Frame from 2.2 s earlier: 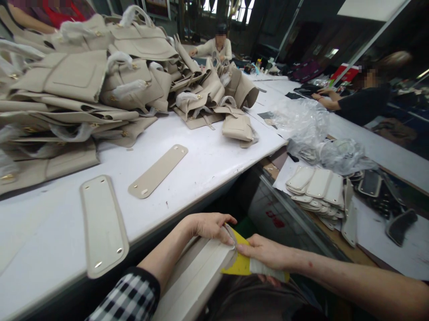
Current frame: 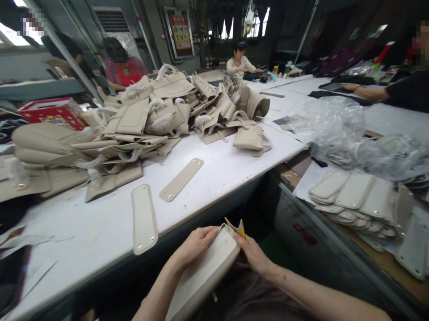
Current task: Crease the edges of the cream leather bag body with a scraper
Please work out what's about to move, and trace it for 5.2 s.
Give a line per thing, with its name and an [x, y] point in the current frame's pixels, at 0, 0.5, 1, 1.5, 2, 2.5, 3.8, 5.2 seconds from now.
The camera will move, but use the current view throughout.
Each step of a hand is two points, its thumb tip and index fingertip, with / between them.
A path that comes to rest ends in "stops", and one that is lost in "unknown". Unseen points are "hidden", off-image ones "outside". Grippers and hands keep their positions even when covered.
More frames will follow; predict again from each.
cream leather bag body: [204, 272] [206, 270] [205, 271] [204, 274] [204, 270] [204, 274] [201, 280] hidden
yellow scraper with taped handle: [239, 231] [224, 220] [226, 221] [236, 220] [232, 214] [233, 217] [246, 237] [163, 266]
left hand: [219, 229]/[225, 229] [220, 230]/[225, 235] [221, 229]/[225, 237] [220, 229]/[220, 226] [219, 230]/[219, 215] [218, 230]/[222, 233] [223, 227]/[224, 236] unknown
right hand: [235, 232]/[227, 232] [219, 227]/[218, 236] [218, 225]/[222, 232] [227, 218]/[236, 221] [214, 216]/[227, 213] [215, 218]/[226, 215] [224, 229]/[240, 237] [139, 285]/[159, 268]

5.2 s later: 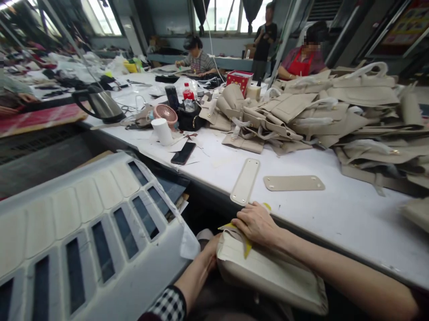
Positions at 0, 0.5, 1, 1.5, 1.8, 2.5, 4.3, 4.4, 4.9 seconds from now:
yellow scraper with taped handle: [248, 229] [230, 221] [232, 222] [236, 225] [241, 232] [262, 226] [222, 288] [222, 286] [221, 280]
right hand: [232, 221]/[242, 226] [210, 223]/[224, 221] [213, 226]/[225, 223] [216, 227]/[227, 226] [220, 228]/[232, 232] [250, 218]/[261, 227] [217, 266]/[205, 278] unknown

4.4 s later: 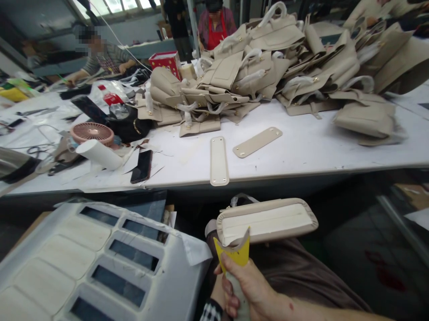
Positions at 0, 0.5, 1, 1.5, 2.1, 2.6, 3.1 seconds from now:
cream leather bag body: hidden hidden [267, 221] [270, 221] [274, 220] [277, 219] [271, 223]
yellow scraper with taped handle: [237, 268] [235, 261] [238, 262] [244, 258] [252, 252] [265, 259] [330, 138]

